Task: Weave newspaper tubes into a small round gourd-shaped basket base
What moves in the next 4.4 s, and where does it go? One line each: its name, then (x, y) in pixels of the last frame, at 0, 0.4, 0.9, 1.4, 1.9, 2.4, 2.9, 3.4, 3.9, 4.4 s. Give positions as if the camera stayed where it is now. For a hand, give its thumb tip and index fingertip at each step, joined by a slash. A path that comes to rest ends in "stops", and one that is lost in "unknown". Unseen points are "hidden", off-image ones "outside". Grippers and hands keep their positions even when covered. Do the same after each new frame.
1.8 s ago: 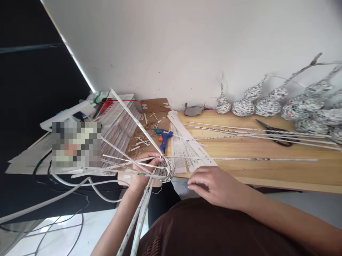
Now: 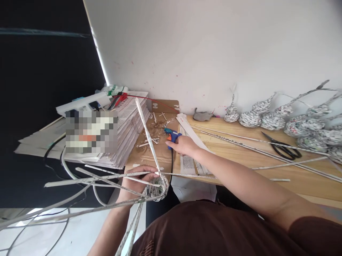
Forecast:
woven newspaper basket with long spokes: (158, 188) (161, 188) (161, 182) (164, 183) (169, 186) (178, 194) (165, 190) (158, 176) stops
blue hot glue gun: (173, 136) (171, 135) (172, 135) (172, 135) (172, 135) (172, 135) (175, 131) (195, 135) (201, 158) (199, 162)
left hand: (157, 172)/(155, 171) (160, 171)/(158, 170) (160, 168)/(158, 167) (164, 169)/(159, 169) (169, 171)/(165, 171) (180, 178)/(178, 178) (165, 174)/(164, 172) (160, 162)/(156, 161) (161, 161)/(158, 159) (161, 162)/(159, 160)
right hand: (166, 143)/(176, 150) (169, 141)/(174, 146) (234, 167)/(230, 162) (250, 146)/(248, 148) (233, 142)/(238, 145) (179, 143)/(186, 147) (173, 137)/(176, 139) (196, 143)/(196, 147) (200, 171)/(188, 162) (199, 176)/(189, 167)

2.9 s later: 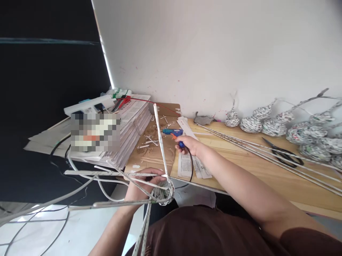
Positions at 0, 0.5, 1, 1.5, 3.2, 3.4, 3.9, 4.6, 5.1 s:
woven newspaper basket with long spokes: (163, 192) (156, 178) (159, 178) (158, 178) (152, 181) (144, 184) (137, 193) (160, 181) (191, 172)
blue hot glue gun: (175, 134) (194, 139) (198, 161) (196, 166) (195, 165) (192, 143) (169, 141) (166, 139) (166, 139)
left hand: (164, 176)/(163, 174) (159, 163)/(155, 163) (160, 163)/(157, 161) (160, 163)/(159, 162) (153, 165)/(153, 164) (145, 167)/(145, 166) (140, 175)/(139, 173) (160, 166)/(160, 164) (189, 160)/(189, 159)
right hand: (173, 140)/(176, 142) (195, 146)/(194, 151) (196, 174)/(186, 165) (196, 179)/(186, 170) (194, 177)/(193, 175) (189, 152)/(190, 153) (166, 141)/(168, 150) (174, 150)/(176, 155) (199, 161)/(198, 160)

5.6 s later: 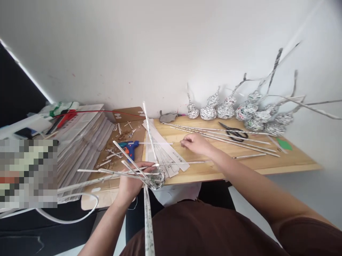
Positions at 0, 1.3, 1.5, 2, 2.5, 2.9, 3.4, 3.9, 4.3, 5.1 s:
woven newspaper basket with long spokes: (155, 178) (141, 185) (142, 186) (146, 187) (151, 189) (152, 189) (153, 190) (157, 191) (159, 188) (160, 178)
long rolled newspaper tube: (224, 144) (206, 139) (207, 139) (208, 142) (214, 154) (215, 156) (217, 157) (221, 162) (222, 158) (216, 130)
left hand: (155, 166)/(154, 165) (139, 170)/(138, 169) (140, 171)/(140, 170) (143, 173)/(143, 172) (146, 176)/(147, 173) (145, 177)/(149, 174) (147, 177)/(151, 178) (154, 178)/(158, 177) (155, 178)/(159, 179) (153, 173)/(156, 171)
right hand: (181, 142)/(182, 147) (177, 152)/(173, 155) (178, 154)/(174, 157) (179, 158)/(173, 159) (174, 172)/(169, 172) (172, 172)/(168, 173) (172, 175)/(169, 175) (164, 175)/(164, 177) (161, 176)/(162, 179) (172, 168)/(169, 169)

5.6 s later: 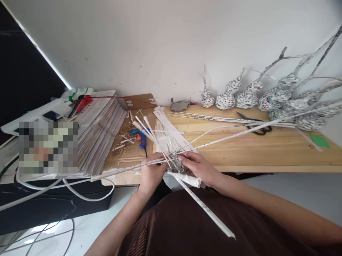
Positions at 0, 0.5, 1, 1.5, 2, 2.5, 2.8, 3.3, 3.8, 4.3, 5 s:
woven newspaper basket with long spokes: (177, 165) (178, 166) (178, 169) (179, 172) (178, 172) (179, 171) (179, 171) (180, 170) (181, 169) (183, 169) (177, 165)
long rolled newspaper tube: (251, 130) (252, 142) (250, 136) (251, 143) (254, 141) (255, 145) (256, 145) (260, 142) (262, 151) (264, 140) (230, 121)
left hand: (170, 158)/(171, 157) (172, 159)/(174, 160) (172, 161)/(174, 158) (176, 161)/(176, 160) (175, 160)/(174, 161) (173, 157)/(173, 157) (173, 156)/(173, 158) (177, 158)/(175, 160) (177, 158)/(179, 157) (178, 158)/(179, 159) (174, 153)/(176, 153)
right hand: (178, 157)/(175, 160) (176, 155)/(179, 155) (178, 159)/(181, 158) (181, 160)/(183, 159) (180, 161)/(181, 154) (179, 159)/(183, 158) (180, 159)/(182, 158) (183, 159)/(180, 157) (183, 159)/(183, 158) (183, 159)/(183, 158) (179, 162)/(175, 162)

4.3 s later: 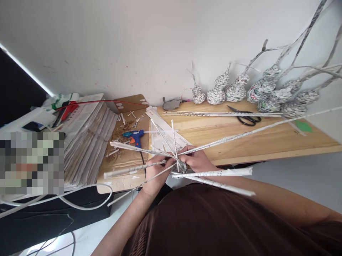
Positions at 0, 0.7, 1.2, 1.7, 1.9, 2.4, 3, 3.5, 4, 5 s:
woven newspaper basket with long spokes: (180, 168) (173, 164) (175, 157) (174, 158) (174, 158) (174, 158) (176, 158) (175, 158) (176, 158) (176, 160)
long rolled newspaper tube: (254, 132) (221, 116) (199, 106) (204, 113) (220, 128) (230, 136) (252, 163) (255, 152) (256, 168) (259, 169)
left hand: (174, 157)/(175, 158) (169, 153)/(171, 152) (166, 151)/(167, 151) (167, 154)/(170, 152) (167, 154)/(170, 151) (168, 153)/(169, 151) (169, 154)/(170, 153) (167, 152)/(171, 152) (168, 155)/(172, 154) (170, 160)/(171, 153)
right hand: (179, 158)/(179, 156) (176, 161)/(171, 162) (177, 134)/(181, 136) (179, 132)/(180, 135) (179, 143)/(181, 143) (179, 150)/(183, 153) (181, 151)/(185, 152) (180, 150)/(182, 152) (178, 146)/(179, 149) (180, 150)/(180, 152)

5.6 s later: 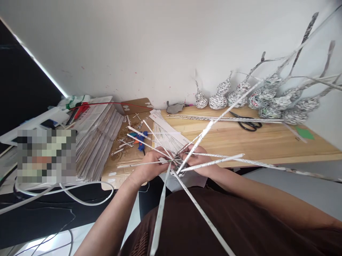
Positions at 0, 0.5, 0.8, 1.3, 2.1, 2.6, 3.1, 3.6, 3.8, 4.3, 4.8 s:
long rolled newspaper tube: (256, 164) (255, 166) (253, 165) (251, 171) (252, 189) (252, 188) (228, 153) hidden hidden hidden hidden
left hand: (173, 164)/(175, 164) (174, 158)/(176, 156) (172, 160)/(175, 158) (174, 163)/(175, 162) (170, 161)/(173, 160) (172, 161)/(174, 159) (172, 160)/(174, 158) (172, 157)/(174, 157) stops
right hand: (180, 155)/(180, 155) (180, 157)/(179, 157) (180, 156)/(180, 157) (180, 155)/(180, 158) (180, 160)/(179, 163) (180, 163)/(178, 163) (181, 149)/(179, 149) (173, 162)/(174, 161) (168, 157)/(172, 161) (173, 144)/(172, 150) (174, 154)/(174, 153)

